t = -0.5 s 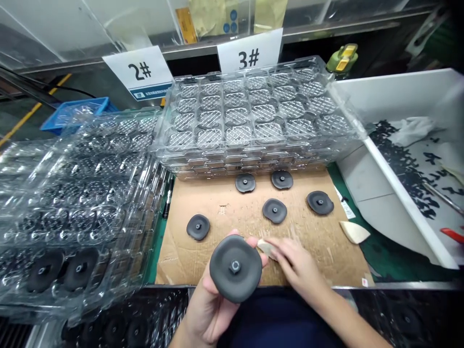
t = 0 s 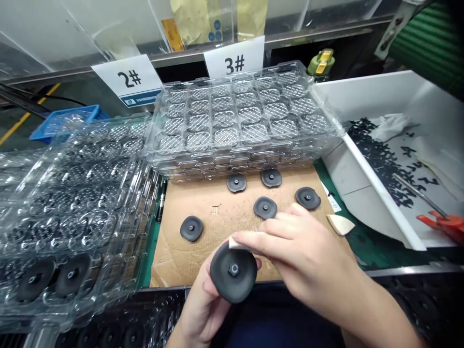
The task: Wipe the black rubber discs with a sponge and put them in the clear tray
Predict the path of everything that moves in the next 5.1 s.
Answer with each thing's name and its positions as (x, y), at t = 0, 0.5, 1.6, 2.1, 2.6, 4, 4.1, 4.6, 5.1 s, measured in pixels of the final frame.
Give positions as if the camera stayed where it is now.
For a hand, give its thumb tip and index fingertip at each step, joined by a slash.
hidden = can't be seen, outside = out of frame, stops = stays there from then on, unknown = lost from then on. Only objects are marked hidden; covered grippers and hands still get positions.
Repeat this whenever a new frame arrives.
black rubber disc: (233, 271) (225, 261) (212, 253) (233, 270) hidden (230, 261) (236, 259) (245, 269) (233, 226)
cream wedge sponge: (238, 243) (204, 241) (219, 278) (228, 241) (219, 226) (231, 230) stops
left hand: (218, 276)/(238, 248) (214, 266)/(221, 231) (210, 263)/(212, 228) (218, 267)/(226, 237) unknown
right hand: (247, 254)/(218, 249) (242, 254)/(217, 246) (224, 279)/(200, 265) (254, 274)/(228, 261) (248, 253)/(222, 243) (255, 237)/(244, 224) (262, 244)/(253, 230) (258, 283)/(257, 267) (235, 252)/(243, 258)

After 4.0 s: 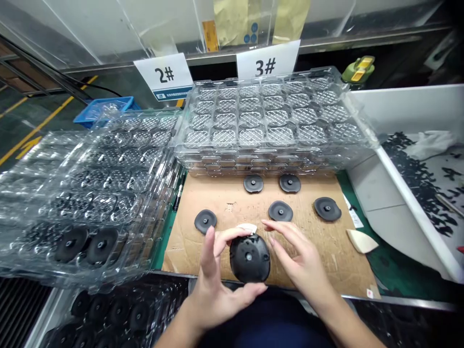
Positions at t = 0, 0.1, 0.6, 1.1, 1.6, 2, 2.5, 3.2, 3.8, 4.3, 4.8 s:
black rubber disc: (249, 258) (254, 257) (261, 270) (253, 225) (355, 125) (349, 129) stops
black rubber disc: (327, 209) (327, 209) (327, 209) (327, 209) (327, 209) (327, 209) (327, 209) (205, 250) (214, 247) (221, 255) (253, 268)
cream wedge sponge: (246, 228) (246, 228) (246, 228) (246, 228) (246, 228) (246, 228) (246, 228) (241, 232) (202, 264) (209, 220) (252, 227)
left hand: (255, 284)/(209, 226) (259, 279)/(221, 232) (266, 299)/(257, 241) (243, 233)/(253, 223) (370, 108)/(363, 115) (300, 168)/(319, 159) unknown
right hand: (273, 240)/(263, 225) (280, 248)/(271, 233) (278, 285)/(277, 269) (250, 251)/(257, 259) (355, 234)/(330, 225) (381, 231)/(357, 218) (327, 212)/(334, 188) (251, 233)/(247, 221) (213, 268)/(193, 253) (235, 266)/(215, 241) (280, 237)/(256, 227)

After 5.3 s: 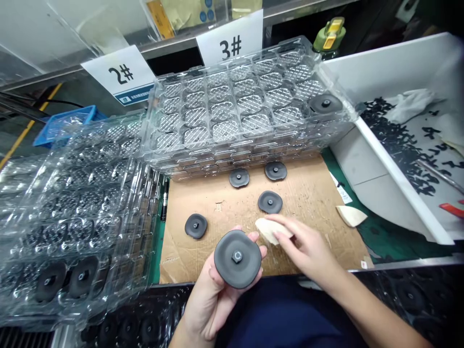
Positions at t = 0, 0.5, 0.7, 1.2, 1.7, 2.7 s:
black rubber disc: (238, 258) (213, 272) (220, 270) (218, 277) (228, 268) (207, 259)
cream wedge sponge: (271, 230) (198, 244) (247, 272) (255, 237) (214, 272) (257, 241)
left hand: (222, 268)/(238, 232) (216, 269)/(222, 236) (217, 282)/(221, 238) (201, 290)/(221, 246) (227, 280)/(220, 235) (196, 279)/(205, 230)
right hand: (277, 237)/(264, 222) (227, 279)/(203, 256) (256, 279)/(230, 265) (261, 238)/(248, 226) (255, 288)/(233, 262) (266, 242)/(257, 231)

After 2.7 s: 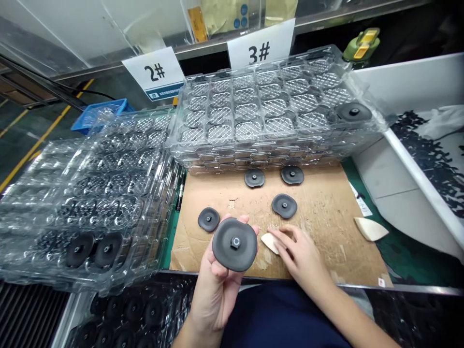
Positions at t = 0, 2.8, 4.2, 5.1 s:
black rubber disc: (235, 244) hidden (244, 255) (240, 250)
cream wedge sponge: (270, 242) (238, 237) (251, 247) (281, 233)
right hand: (280, 244)/(271, 232) (269, 255)/(242, 248) (284, 252)/(251, 242) (284, 236)/(273, 222)

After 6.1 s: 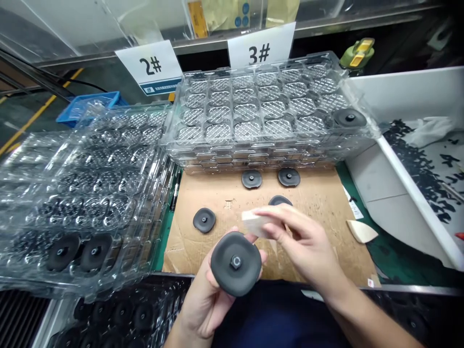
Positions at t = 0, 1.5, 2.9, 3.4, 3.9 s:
black rubber disc: (236, 263) (230, 264) hidden (253, 291) (241, 254)
cream wedge sponge: (257, 223) (252, 235) (240, 269) (238, 240) (243, 231)
left hand: (233, 265)/(237, 232) (221, 269)/(229, 233) unknown
right hand: (268, 229)/(252, 219) (266, 235)/(245, 231) (255, 284)/(230, 285) (250, 235)/(235, 231) (271, 237)/(260, 233)

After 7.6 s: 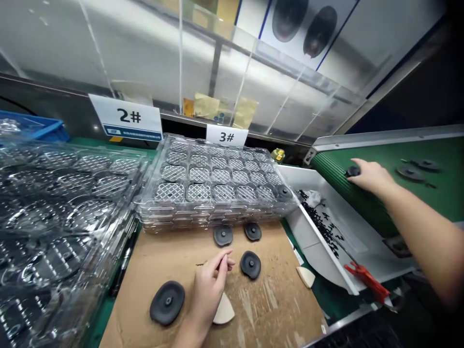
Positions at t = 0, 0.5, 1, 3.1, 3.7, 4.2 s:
cream wedge sponge: (223, 309) (223, 309) (223, 309) (264, 331) (241, 302) (239, 304)
black rubber disc: (354, 171) (280, 304) (251, 341) outside (242, 342) (223, 337)
left hand: (227, 259)/(232, 252) outside/(268, 304) outside/(250, 308) (271, 341)/(273, 322) outside/(230, 306) outside/(211, 303)
right hand: (342, 164)/(351, 157) (296, 328)/(257, 290) (254, 312)/(235, 308) (284, 315)/(265, 319) (246, 314)/(236, 294) (242, 309)/(229, 299)

